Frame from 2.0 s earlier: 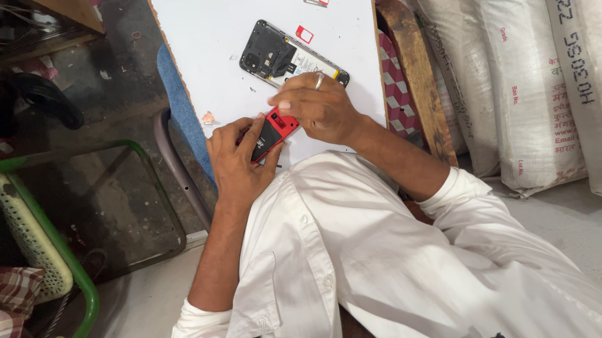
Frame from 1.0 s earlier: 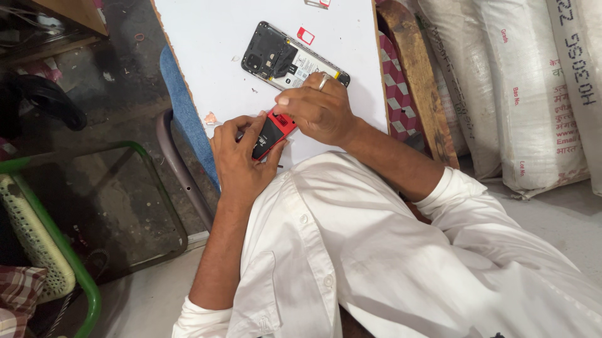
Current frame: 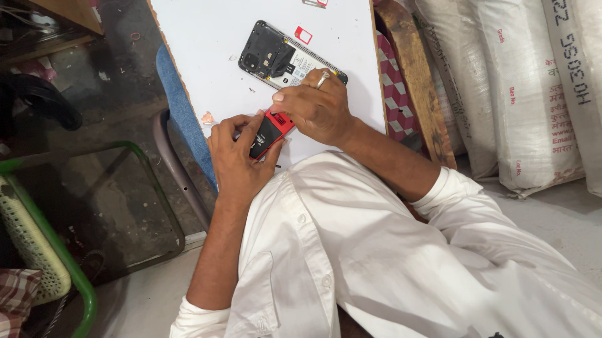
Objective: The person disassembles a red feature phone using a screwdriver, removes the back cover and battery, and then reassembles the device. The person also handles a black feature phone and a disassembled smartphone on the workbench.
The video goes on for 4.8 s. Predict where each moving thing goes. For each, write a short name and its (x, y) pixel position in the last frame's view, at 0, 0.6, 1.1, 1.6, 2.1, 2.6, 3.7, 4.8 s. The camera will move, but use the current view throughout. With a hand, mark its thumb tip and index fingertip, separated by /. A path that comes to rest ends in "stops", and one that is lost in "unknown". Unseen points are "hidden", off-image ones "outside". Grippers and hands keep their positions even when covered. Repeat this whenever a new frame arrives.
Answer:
copper-colored precision screwdriver: (276, 100) (276, 100) (276, 101) (264, 83) (255, 97) (265, 93) (307, 139) (323, 102)
left hand: (282, 143)/(263, 113) (283, 143)/(263, 114) (281, 144)/(262, 114) (283, 149)/(261, 116) (272, 163)/(244, 130) (270, 158)/(245, 128) (270, 153)/(242, 123) (271, 148)/(248, 116)
right hand: (274, 104)/(278, 102) (269, 106)/(279, 103) (274, 101)/(279, 103) (272, 87)/(264, 81) (256, 101)/(256, 92) (268, 96)/(264, 87) (299, 124)/(294, 120) (312, 111)/(322, 93)

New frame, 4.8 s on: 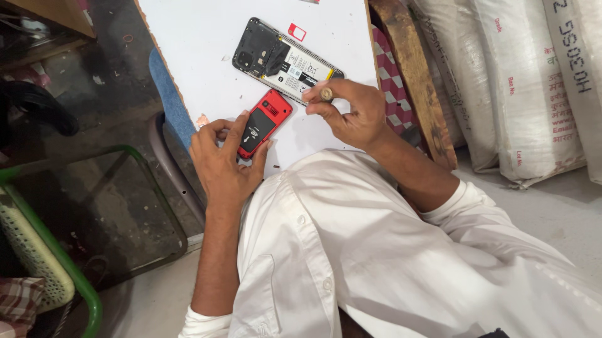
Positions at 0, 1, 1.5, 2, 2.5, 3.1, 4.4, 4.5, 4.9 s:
red feature phone: (262, 123) (265, 137) (271, 141) (275, 137) (274, 139) (271, 121) stops
copper-colored precision screwdriver: (321, 97) (325, 72) (329, 59) (326, 95) (327, 82) (327, 98) (314, 118) (315, 117) (306, 121)
disassembled smartphone with exposed battery: (287, 61) (282, 48) (280, 45) (281, 59) stops
left hand: (270, 145)/(246, 114) (267, 158)/(253, 125) (273, 161)/(256, 127) (278, 158)/(256, 124) (280, 157)/(258, 124) (275, 141)/(256, 107) stops
right hand: (310, 106)/(320, 88) (319, 83)/(314, 40) (312, 79)/(312, 24) (317, 94)/(308, 90) (324, 86)/(321, 74) (317, 109)/(348, 79) (298, 129)/(310, 123) stops

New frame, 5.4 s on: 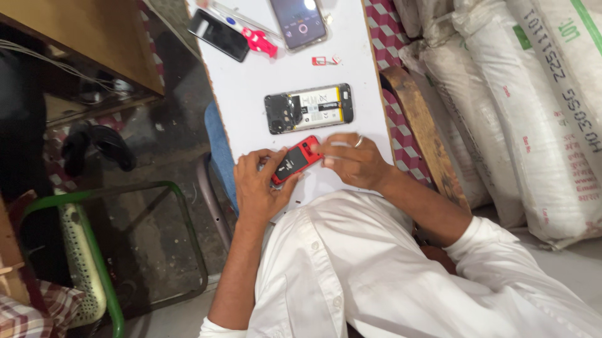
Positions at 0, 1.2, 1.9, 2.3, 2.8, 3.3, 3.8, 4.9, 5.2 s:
copper-colored precision screwdriver: (325, 155) (322, 159) (320, 157) (324, 158) (325, 160) (326, 158) (326, 151) (328, 151) (338, 144)
left hand: (300, 177)/(285, 148) (297, 187)/(278, 158) (297, 184)/(278, 156) (299, 185)/(280, 157) (300, 185)/(281, 156) (298, 186)/(281, 157) (296, 177)/(281, 151) (299, 179)/(281, 148) (295, 174)/(279, 141)
right hand: (321, 165)/(329, 163) (314, 164)/(323, 160) (314, 162)/(324, 156) (318, 164)/(325, 161) (325, 163)/(326, 162) (323, 161)/(327, 157) (323, 155)/(327, 152) (323, 155)/(330, 150) (328, 146)/(335, 137)

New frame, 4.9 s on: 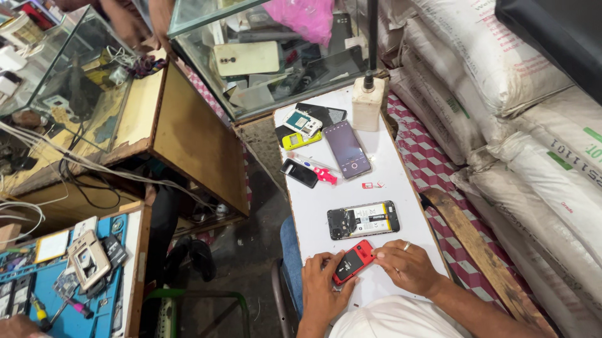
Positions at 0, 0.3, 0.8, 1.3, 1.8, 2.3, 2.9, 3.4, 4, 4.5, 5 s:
red feature phone: (353, 262) (355, 259) (360, 262) (361, 262) (361, 262) (361, 262) (361, 262) (358, 263) (364, 268) stops
copper-colored precision screwdriver: (381, 255) (389, 251) (350, 231) (352, 225) (357, 227) (348, 249) (347, 256) (371, 242) (360, 249) (344, 253) (334, 263)
left hand: (357, 280)/(341, 251) (354, 276)/(340, 246) (351, 286)/(337, 263) (345, 270)/(331, 254) (343, 255)/(340, 250) (342, 257)/(339, 255) (344, 262)/(342, 259) (353, 282)/(331, 254) (361, 287)/(338, 258) (361, 284)/(329, 253) (360, 287)/(326, 254)
right hand: (377, 260)/(381, 253) (381, 252)/(387, 244) (351, 239)/(356, 222) (350, 234)/(359, 209) (354, 236)/(366, 208) (349, 253)/(357, 235) (350, 258)/(359, 239) (366, 248)/(367, 243) (359, 258)/(364, 240) (345, 264)/(348, 243) (343, 264)/(334, 263)

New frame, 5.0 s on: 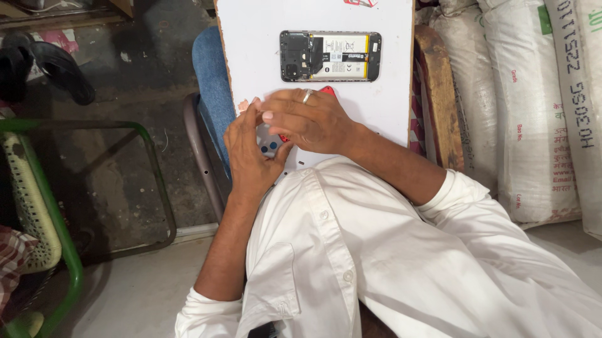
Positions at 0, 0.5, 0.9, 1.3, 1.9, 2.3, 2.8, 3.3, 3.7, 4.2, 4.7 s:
copper-colored precision screwdriver: (268, 116) (275, 111) (267, 124) (271, 124) (268, 129) (267, 126) (263, 128) (261, 129) (264, 136) (269, 129) (270, 132)
left hand: (294, 144)/(254, 100) (297, 144)/(266, 112) (295, 145)/(271, 118) (292, 142)/(271, 117) (292, 141)/(274, 118) (290, 142)/(270, 118) (290, 143)/(270, 117) (289, 144)/(266, 115) (292, 148)/(269, 120) (291, 149)/(272, 127) (291, 149)/(271, 124)
right hand: (279, 118)/(269, 119) (270, 128)/(270, 114) (278, 131)/(272, 122) (279, 131)/(272, 123) (283, 132)/(269, 130) (280, 130)/(267, 126) (277, 134)/(264, 128) (279, 134)/(263, 128) (282, 138)/(266, 135) (269, 135)/(269, 128) (274, 132)/(271, 135)

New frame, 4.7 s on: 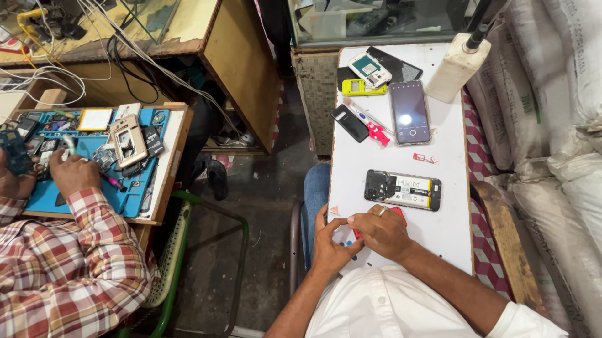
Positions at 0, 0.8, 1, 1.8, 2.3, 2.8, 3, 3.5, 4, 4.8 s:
copper-colored precision screwdriver: (352, 221) (353, 221) (355, 221) (420, 220) (418, 228) (424, 228) (425, 229) (424, 224) (421, 223) (419, 224)
left hand: (364, 242)/(352, 220) (364, 242)/(351, 220) (364, 243)/(352, 220) (364, 247)/(354, 224) (362, 243)/(357, 218) (359, 234)/(357, 223) (359, 233)/(357, 221) (366, 246)/(365, 218) (365, 242)/(364, 217) (358, 157)/(334, 130)
right hand: (354, 224)/(352, 221) (349, 227)/(354, 217) (351, 227)/(358, 220) (411, 219)/(415, 197) (393, 234)/(401, 219) (403, 229)/(405, 217) (404, 231)/(405, 218) (408, 225)/(408, 214) stops

